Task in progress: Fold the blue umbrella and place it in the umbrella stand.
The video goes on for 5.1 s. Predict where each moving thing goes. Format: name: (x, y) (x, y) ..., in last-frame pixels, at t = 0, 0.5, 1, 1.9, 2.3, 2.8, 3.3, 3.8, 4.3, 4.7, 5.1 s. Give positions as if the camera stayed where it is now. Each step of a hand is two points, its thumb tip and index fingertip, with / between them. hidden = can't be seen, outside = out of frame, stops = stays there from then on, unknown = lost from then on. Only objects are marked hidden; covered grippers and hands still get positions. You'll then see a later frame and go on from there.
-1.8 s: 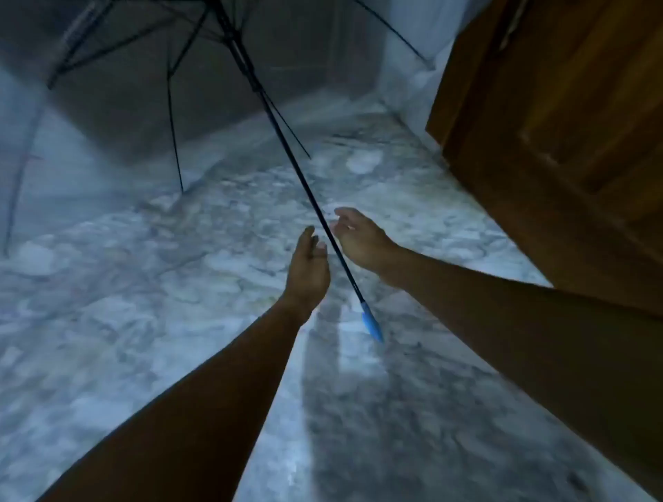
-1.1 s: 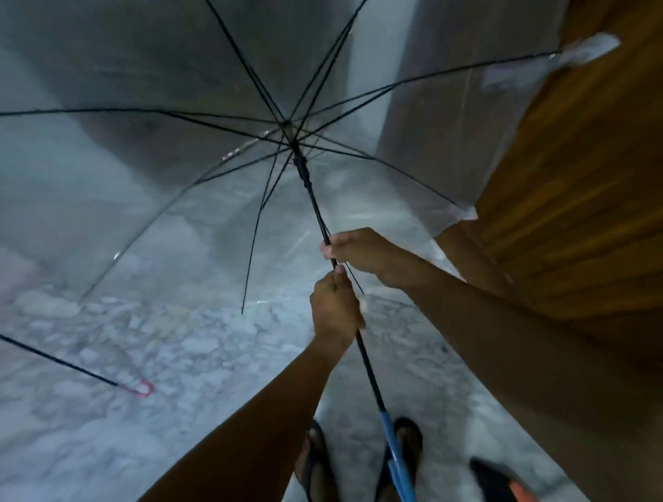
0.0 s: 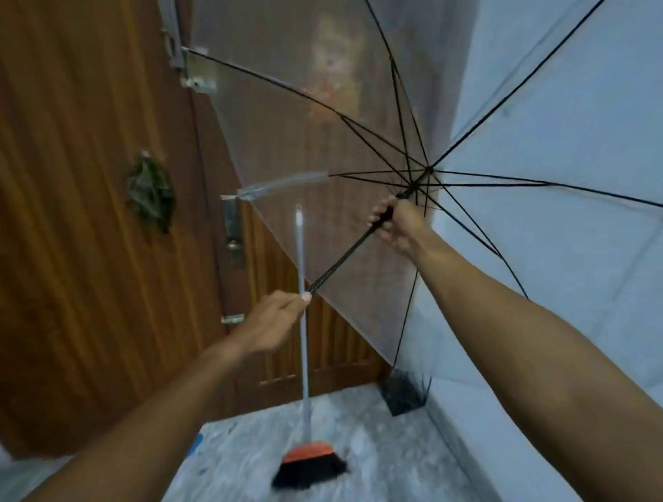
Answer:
blue translucent umbrella: (402, 199) (480, 164) (498, 139) (434, 110) (387, 149) (363, 129) (423, 93) (412, 149) (320, 198) (284, 211) (298, 236)
left hand: (312, 291)/(291, 320) (393, 246)/(374, 272) (379, 258)/(375, 287) (362, 250)/(358, 284) (353, 253)/(355, 286) (323, 214)/(331, 251) (351, 231)/(341, 269) (353, 218)/(353, 219) (347, 225)/(364, 172) (338, 228)/(355, 151) (309, 262)/(298, 216)
right hand: (390, 202)/(383, 205) (436, 188)/(427, 202) (457, 174)/(453, 177) (407, 179)/(394, 192) (377, 217)/(362, 228) (360, 225)/(338, 237) (464, 39)/(439, 103) (406, 171)/(415, 157) (345, 249)/(350, 209) (363, 238)/(376, 205) (367, 230)/(368, 214)

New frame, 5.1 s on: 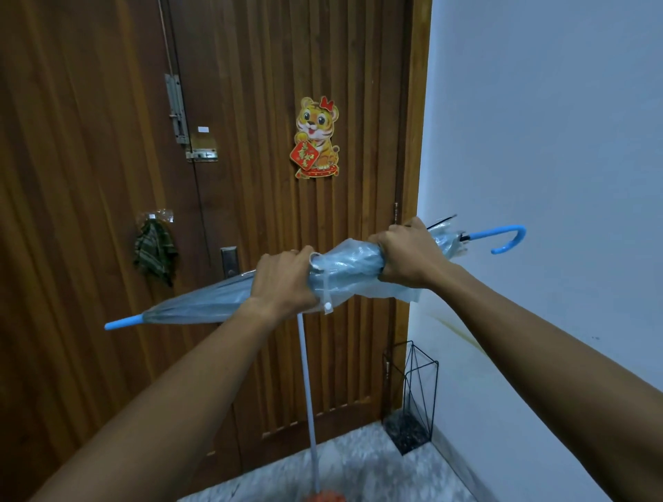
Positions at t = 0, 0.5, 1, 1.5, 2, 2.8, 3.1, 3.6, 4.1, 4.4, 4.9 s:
blue translucent umbrella: (321, 276) (309, 287) (306, 276) (319, 277) (308, 277) (319, 289) (330, 297) (327, 294) (305, 290) (304, 287) (302, 283)
left hand: (326, 297)/(313, 260) (319, 284)/(316, 266) (307, 286)/(302, 281) (334, 288)/(325, 275) (314, 290)/(299, 276) (329, 309)/(333, 298) (340, 322)/(346, 316) (345, 298)/(336, 274) (327, 283)/(310, 257) (321, 282)/(301, 249) (316, 283)/(298, 253)
right hand: (370, 267)/(369, 254) (327, 269)/(336, 269) (372, 291)/(382, 299) (353, 244)/(344, 247) (355, 249)/(362, 267) (366, 225)/(364, 253) (361, 223)/(356, 229) (328, 245)/(327, 246) (347, 237)/(347, 249) (349, 251)/(350, 251) (351, 230)/(351, 234)

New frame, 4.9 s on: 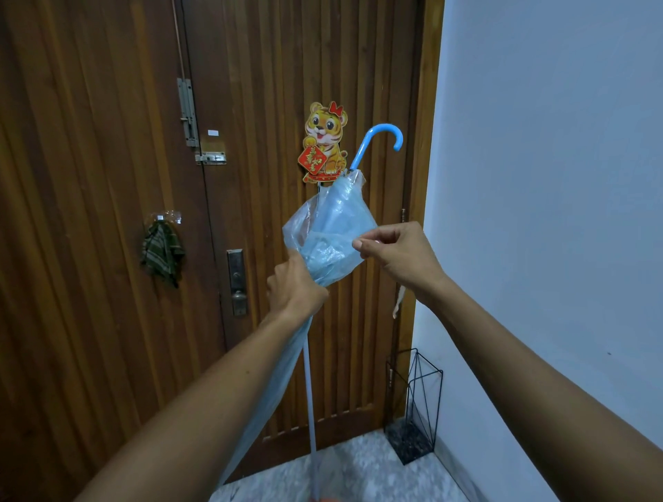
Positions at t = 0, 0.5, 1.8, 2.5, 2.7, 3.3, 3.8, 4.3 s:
blue translucent umbrella: (306, 290) (305, 288) (323, 299) (314, 307) (323, 305) (310, 301) (324, 305) (327, 301)
left hand: (320, 290)/(302, 259) (320, 292)/(302, 259) (327, 309)/(355, 302) (329, 304)/(347, 287) (336, 302)/(368, 294) (328, 300)/(327, 292) (344, 304)/(362, 301) (350, 296)/(342, 264)
right hand: (355, 238)/(356, 242) (349, 228)/(347, 235) (349, 255)/(350, 238) (348, 257)/(347, 265) (352, 256)/(342, 267) (340, 253)/(363, 275) (357, 255)/(355, 267) (351, 256)/(355, 260)

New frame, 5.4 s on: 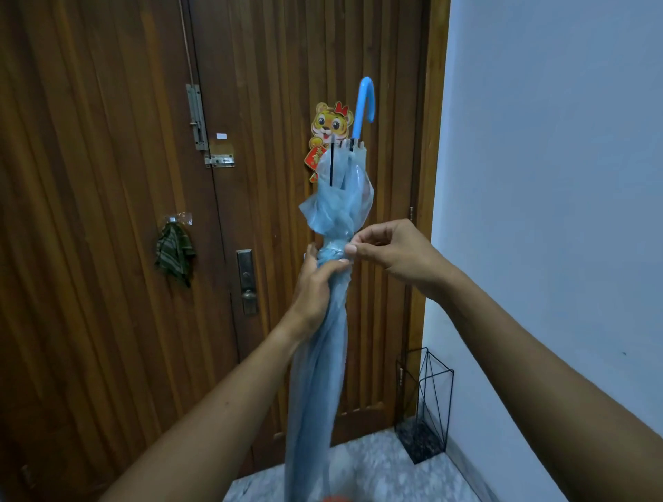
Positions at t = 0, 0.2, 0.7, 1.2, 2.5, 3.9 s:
blue translucent umbrella: (329, 295) (329, 294) (346, 290) (373, 286) (387, 252) (424, 335)
left hand: (347, 260)/(342, 244) (343, 258)/(349, 257) (356, 237)/(363, 235) (374, 244)/(386, 246) (392, 229)/(399, 229) (426, 325)/(424, 330)
right hand: (350, 245)/(349, 250) (355, 242)/(354, 250) (368, 237)/(369, 235) (388, 242)/(386, 240) (398, 229)/(401, 231) (433, 339)/(430, 335)

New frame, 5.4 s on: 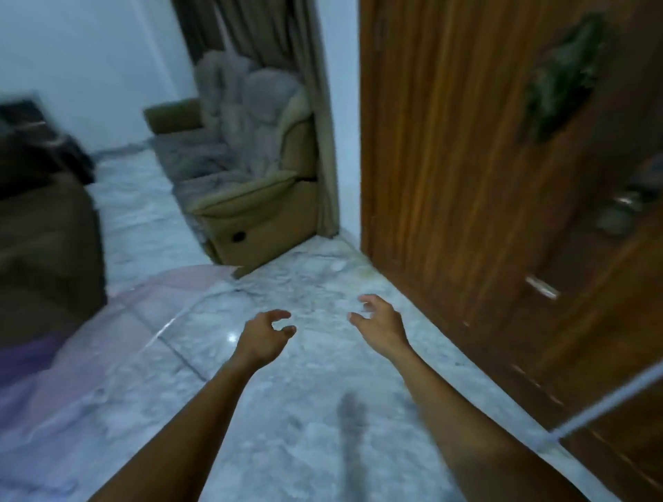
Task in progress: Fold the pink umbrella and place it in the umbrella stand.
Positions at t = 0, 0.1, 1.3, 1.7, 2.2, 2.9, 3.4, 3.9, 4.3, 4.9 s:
pink translucent umbrella: (135, 331) (135, 331) (135, 331) (148, 334) (120, 294) (171, 97) hidden hidden hidden hidden
left hand: (295, 327)/(291, 315) (218, 330)/(216, 319) (178, 378)/(180, 379) (184, 359)/(180, 356) (156, 338)/(165, 341) (187, 184)/(175, 201) (357, 202)/(323, 248) unknown
right hand: (346, 315)/(354, 302) (272, 313)/(280, 299) (193, 365)/(192, 366) (178, 351)/(175, 347) (154, 325)/(153, 327) (208, 153)/(209, 149) outside unknown

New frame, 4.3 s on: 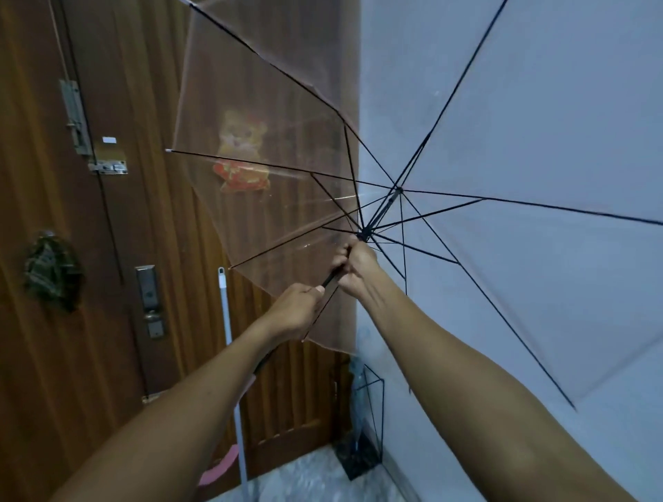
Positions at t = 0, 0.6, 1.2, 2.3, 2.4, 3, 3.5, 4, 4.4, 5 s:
pink translucent umbrella: (371, 228) (355, 193) (341, 189) (305, 244) (300, 241) (309, 216) (305, 247) (266, 276) (262, 288) (258, 299)
left hand: (321, 285)/(312, 306) (322, 272)/(317, 289) (316, 288)/(321, 311) (303, 287)/(315, 300) (296, 283)/(310, 294) (317, 288)/(311, 311) (292, 288)/(300, 245) (304, 291)/(300, 262) (291, 306)/(282, 269) (286, 310)/(273, 283)
right hand: (348, 245)/(346, 248) (352, 217)/(352, 222) (355, 214)/(356, 216) (310, 271)/(296, 281) (304, 279)/(290, 285) (306, 221)/(333, 240) (329, 266)/(337, 269) (296, 307)/(312, 288) (327, 276)/(327, 272) (302, 256)/(300, 258)

